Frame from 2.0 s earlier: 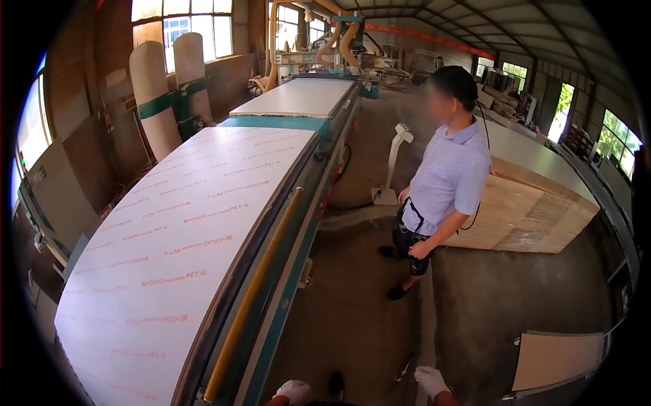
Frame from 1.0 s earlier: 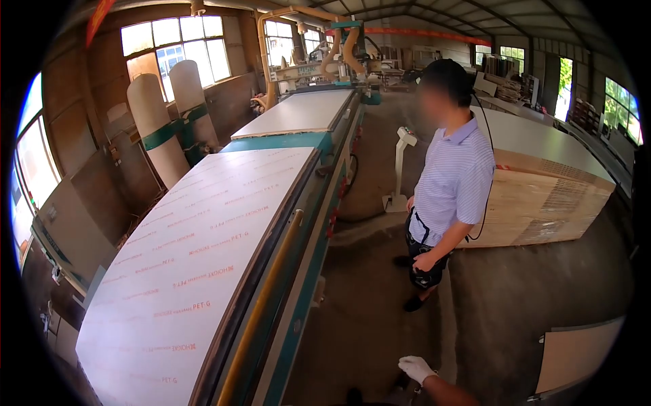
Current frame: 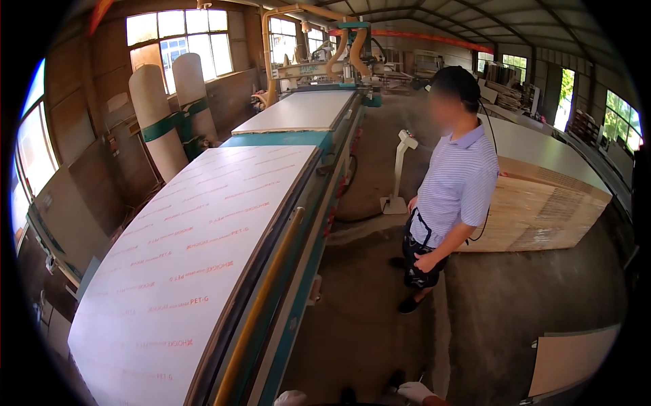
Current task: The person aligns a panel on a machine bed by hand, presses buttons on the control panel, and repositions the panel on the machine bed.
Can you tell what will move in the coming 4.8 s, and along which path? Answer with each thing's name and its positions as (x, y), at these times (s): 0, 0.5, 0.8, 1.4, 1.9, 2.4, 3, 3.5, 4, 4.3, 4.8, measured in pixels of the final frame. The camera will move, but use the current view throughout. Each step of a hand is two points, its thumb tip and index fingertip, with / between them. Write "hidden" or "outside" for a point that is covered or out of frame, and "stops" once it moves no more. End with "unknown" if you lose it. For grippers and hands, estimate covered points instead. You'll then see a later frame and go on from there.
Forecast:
left hand: (304, 399)/(303, 400) (310, 397)/(309, 398) (310, 396)/(309, 397) (310, 398)/(310, 399) (310, 399)/(310, 400) (306, 399)/(306, 400) (303, 397)/(305, 399) (304, 399)/(304, 398) (310, 400)/(310, 400) (315, 397)/(317, 397) (318, 360)/(316, 363)
right hand: (399, 390)/(398, 392) (407, 391)/(407, 394) (407, 393)/(407, 397) (403, 390)/(402, 393) (404, 391)/(403, 395) (403, 390)/(403, 393) (403, 388)/(403, 390) (401, 386)/(401, 387) (403, 384)/(403, 385) (408, 376)/(407, 379) (430, 343)/(430, 344)

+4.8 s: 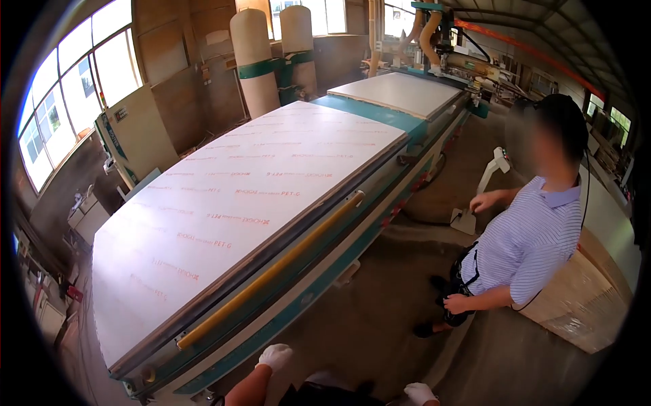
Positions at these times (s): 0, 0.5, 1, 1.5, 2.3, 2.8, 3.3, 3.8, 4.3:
large white panel with red PET-G print: (246, 191) (246, 187) (244, 182) (227, 187) (235, 178) (283, 154) (289, 138) (287, 137) (265, 157)
left hand: (291, 351)/(289, 351) (214, 269)/(200, 281) (209, 272)/(201, 280) (205, 265)/(197, 269) (208, 270)/(200, 277) (210, 269)/(201, 278) (249, 249)/(241, 255) (298, 200)/(286, 202) (292, 197)/(286, 196)
right hand: (405, 388)/(405, 389) (387, 279)/(388, 277) (301, 205)/(299, 194) (293, 207)/(287, 193) (293, 206)/(287, 194) (293, 201)/(289, 190) (336, 169)/(337, 159) (392, 129)/(399, 127) (396, 126)/(399, 131)

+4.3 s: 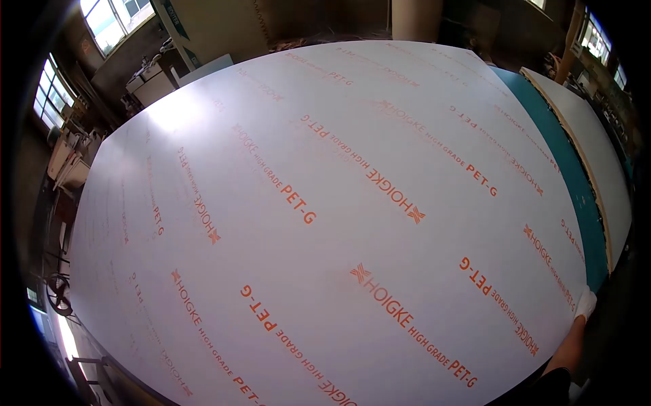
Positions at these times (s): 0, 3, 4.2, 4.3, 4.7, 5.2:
large white panel with red PET-G print: (320, 167) (244, 253) stops

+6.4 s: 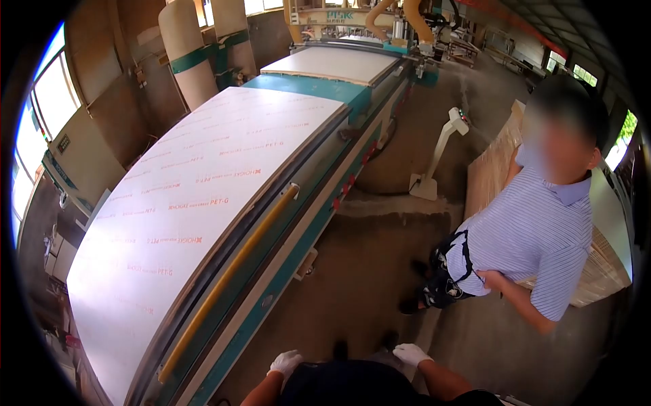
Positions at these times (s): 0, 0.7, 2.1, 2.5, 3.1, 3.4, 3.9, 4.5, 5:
left hand: (301, 358)/(300, 353) (298, 358)/(303, 355) outside unknown
right hand: (394, 352)/(394, 353) (393, 354)/(394, 354) (339, 325)/(343, 324) unknown

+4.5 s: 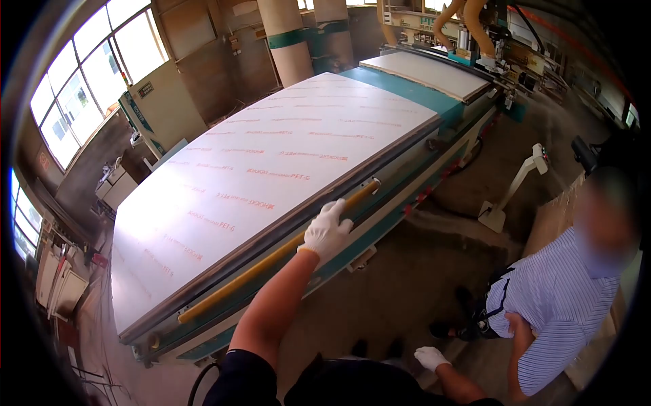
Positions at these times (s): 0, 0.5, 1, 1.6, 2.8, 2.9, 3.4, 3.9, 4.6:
left hand: (347, 223)/(340, 203) (215, 266)/(199, 253) (339, 219)/(326, 190) (312, 207)/(301, 216) (473, 369)/(474, 358) (473, 391)/(477, 379) outside/(418, 403) outside/(417, 397) outside/(436, 391)
right hand: (416, 354)/(415, 356) (422, 356)/(422, 357) (432, 338)/(431, 340) (440, 357)/(440, 357) (373, 344)/(374, 342) (363, 352)/(365, 350) (332, 373)/(335, 370) (340, 366)/(344, 364) (352, 341)/(354, 339)

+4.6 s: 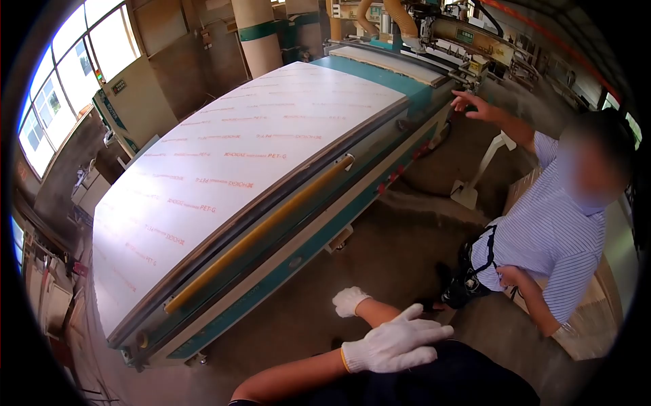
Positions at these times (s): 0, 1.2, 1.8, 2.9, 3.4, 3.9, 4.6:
left hand: (430, 356)/(446, 327) (239, 213)/(214, 202) unknown
right hand: (344, 307)/(346, 307) (372, 316)/(370, 311) unknown

